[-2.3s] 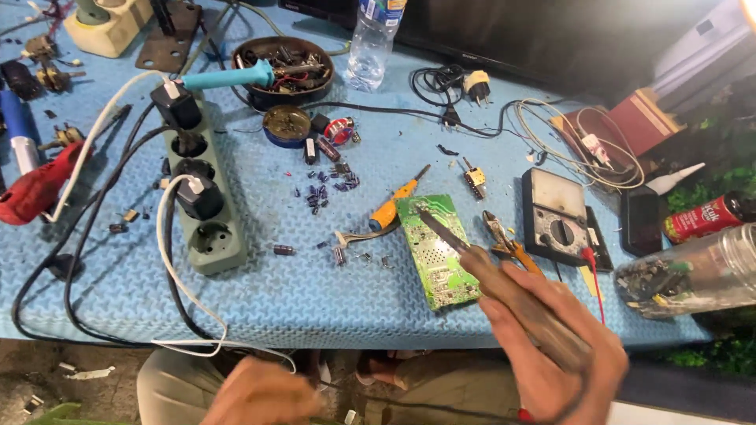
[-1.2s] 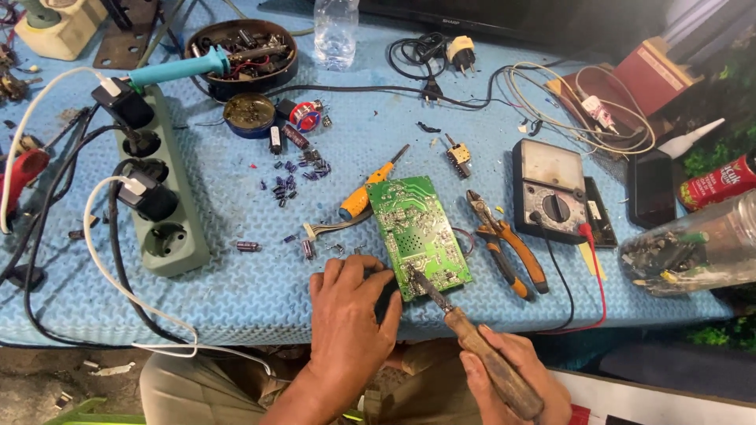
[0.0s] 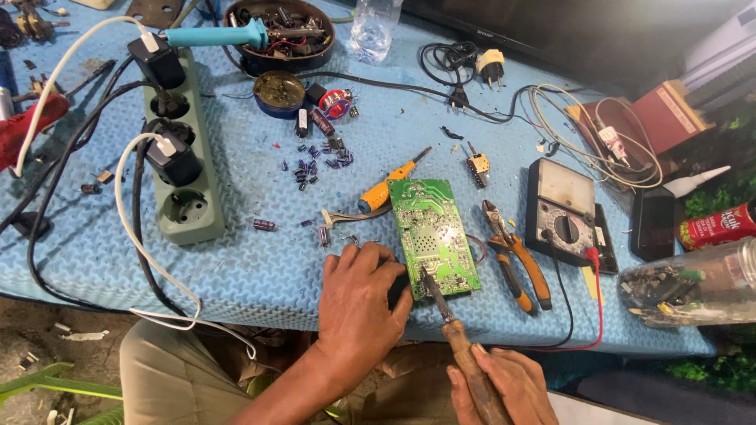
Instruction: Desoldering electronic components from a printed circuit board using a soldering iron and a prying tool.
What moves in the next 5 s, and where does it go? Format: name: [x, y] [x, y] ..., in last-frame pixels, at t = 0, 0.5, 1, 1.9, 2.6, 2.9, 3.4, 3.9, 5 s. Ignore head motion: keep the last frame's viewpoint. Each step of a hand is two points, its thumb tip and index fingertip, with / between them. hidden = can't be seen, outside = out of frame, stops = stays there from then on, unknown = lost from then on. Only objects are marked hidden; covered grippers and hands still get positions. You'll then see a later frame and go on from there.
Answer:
wooden-handled soldering iron: [461, 345] [456, 344] [459, 343] [458, 341] [465, 342] [470, 343] [469, 343] [473, 345] [485, 349]
left hand: [412, 288]/[405, 266] [413, 287]/[405, 266] [414, 287]/[405, 264] [414, 288]/[406, 263] [405, 280]/[398, 277] [393, 279]/[386, 265] [362, 277]/[376, 247] [412, 301]/[411, 278] [412, 297]/[409, 275]
right hand: [458, 375]/[481, 348] [447, 376]/[471, 349] [455, 374]/[474, 343] [453, 371]/[474, 348] [456, 372]/[477, 347] [463, 369]/[482, 351] [457, 371]/[483, 345] [464, 371]/[486, 344] [476, 365]/[494, 338]

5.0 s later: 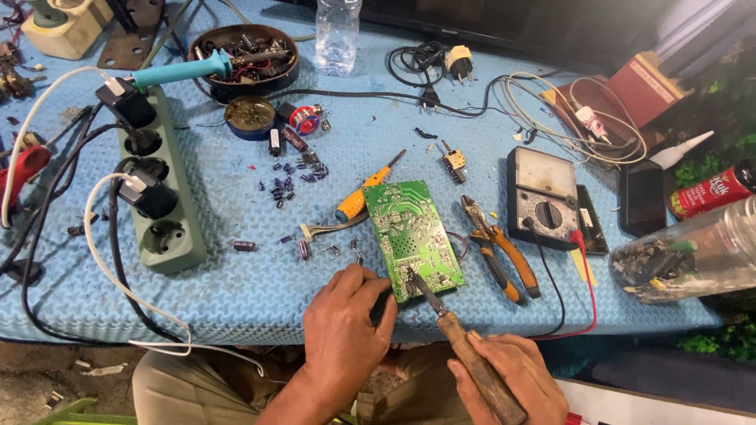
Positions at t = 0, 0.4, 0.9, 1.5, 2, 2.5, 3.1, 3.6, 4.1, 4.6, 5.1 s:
wooden-handled soldering iron: [464, 346] [463, 346] [462, 346] [459, 347] [461, 346] [458, 347] [445, 347] [456, 347] [463, 345] [473, 340] [474, 341]
left hand: [395, 301]/[390, 279] [395, 300]/[390, 279] [396, 300]/[390, 280] [394, 297]/[389, 283] [393, 300]/[389, 281] [394, 300]/[389, 281] [393, 299]/[389, 281] [393, 296]/[388, 282] [397, 296]/[392, 275] [410, 300]/[392, 272] [411, 295]/[393, 272]
right hand: [458, 363]/[472, 334] [459, 361]/[472, 334] [455, 365]/[471, 340] [454, 366]/[470, 339] [454, 365]/[469, 335] [452, 368]/[469, 341] [436, 368]/[456, 349] [448, 366]/[466, 339] [454, 358]/[473, 336] [463, 352]/[481, 333] [466, 352]/[484, 331]

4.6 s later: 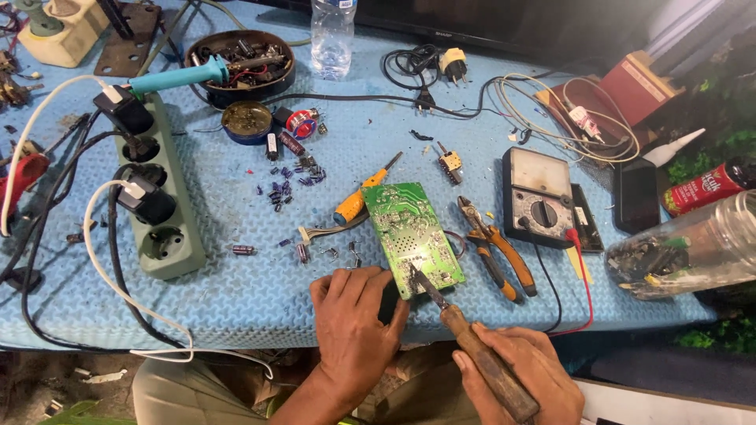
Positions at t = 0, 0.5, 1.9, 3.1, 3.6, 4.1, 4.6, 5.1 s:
wooden-handled soldering iron: [470, 339] [471, 340] [472, 340] [477, 337] [507, 336] [516, 325] [486, 272] [489, 273]
left hand: [408, 301]/[390, 273] [409, 295]/[390, 274] [407, 288]/[394, 272] [406, 282]/[399, 257] [405, 289]/[406, 266] [416, 291]/[409, 262] [418, 284]/[406, 259] [411, 280]/[400, 256]
right hand: [461, 351]/[478, 332] [463, 351]/[480, 330] [462, 348]/[479, 328] [466, 349]/[485, 323] [490, 362]/[516, 333] [481, 347]/[514, 330] [448, 290]/[482, 273] [451, 290]/[486, 274]

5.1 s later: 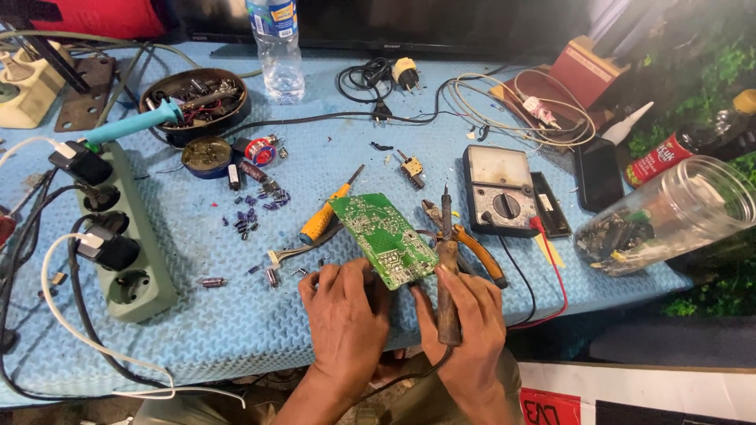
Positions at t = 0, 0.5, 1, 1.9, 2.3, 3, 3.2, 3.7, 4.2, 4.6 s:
wooden-handled soldering iron: [448, 272] [449, 270] [448, 271] [446, 278] [457, 281] [427, 280] [436, 279] [469, 244] [482, 237] [490, 235]
green and tan circuit board: [385, 240] [385, 239] [385, 238] [384, 243] [387, 249] [378, 243] [382, 241] [397, 223] [409, 217] [416, 215]
left hand: [383, 287]/[368, 266] [376, 285]/[365, 278] [372, 296]/[370, 280] [337, 289]/[326, 258] [359, 285]/[344, 250] [339, 283]/[336, 261] [338, 283]/[337, 263] [343, 289]/[340, 265] [343, 288]/[341, 268] [342, 288]/[349, 274]
right hand: [416, 293]/[443, 274] [416, 294]/[444, 271] [416, 293]/[444, 272] [413, 303]/[443, 284] [429, 306]/[454, 290] [380, 310]/[412, 287] [388, 302]/[419, 284] [439, 261]/[454, 250] [458, 251]/[469, 241] [467, 253]/[480, 238]

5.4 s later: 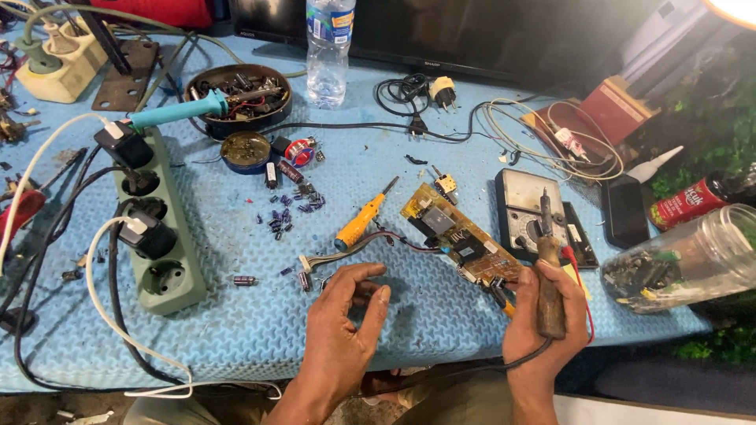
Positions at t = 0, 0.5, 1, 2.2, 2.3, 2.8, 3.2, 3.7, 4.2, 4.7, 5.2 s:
wooden-handled soldering iron: [549, 266] [552, 268] [562, 245] [570, 258] [574, 258] [581, 239] [576, 224] [571, 216] [568, 218] [573, 229] [557, 233]
green and tan circuit board: [461, 240] [463, 241] [467, 239] [469, 252] [470, 251] [470, 255] [465, 253] [462, 251] [463, 251] [466, 252] [455, 242]
left hand: [385, 297]/[385, 268] [416, 225]/[412, 191] [400, 209]/[411, 198] [400, 230]/[408, 212] [399, 226]/[408, 208] [411, 231]/[411, 204] [410, 231]/[412, 210] [414, 233]/[414, 214] [414, 234]/[413, 213] [426, 250]/[415, 215] [418, 245]/[405, 213]
right hand: [529, 279]/[541, 269] [532, 281]/[546, 269] [536, 248]/[556, 243] [543, 276]/[565, 259] [544, 277]/[571, 258] [547, 257]/[578, 234] [539, 244]/[573, 222] [531, 229]/[562, 212] [530, 232]/[562, 216] [539, 232]/[573, 222] [521, 245]/[558, 230]

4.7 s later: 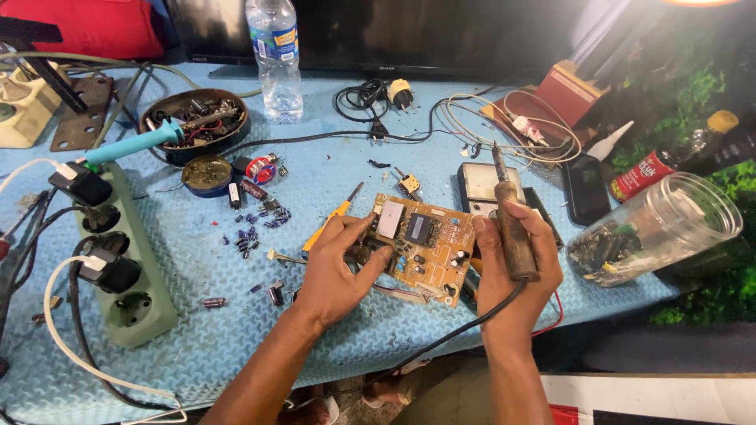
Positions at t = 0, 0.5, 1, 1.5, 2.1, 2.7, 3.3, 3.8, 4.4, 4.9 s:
wooden-handled soldering iron: [510, 213] [503, 217] [494, 221] [488, 222] [484, 222] [486, 221] [485, 222] [485, 221] [490, 226] [500, 260]
green and tan circuit board: [419, 246] [411, 237] [406, 231] [401, 228] [401, 225] [401, 225] [400, 226] [401, 224] [404, 227] [407, 239]
left hand: [383, 249]/[371, 216] [377, 245]/[362, 215] [372, 242]/[354, 212] [368, 237]/[347, 207] [367, 234]/[347, 205] [368, 234]/[348, 206] [369, 233]/[346, 206] [369, 236]/[346, 207] [369, 235]/[347, 202] [353, 231]/[351, 217]
right hand: [481, 219]/[510, 205] [472, 233]/[504, 214] [467, 238]/[494, 222] [464, 244]/[489, 226] [459, 248]/[487, 225] [458, 247]/[485, 225] [455, 250]/[485, 226] [455, 249]/[485, 226] [461, 248]/[489, 229] [455, 286]/[503, 271]

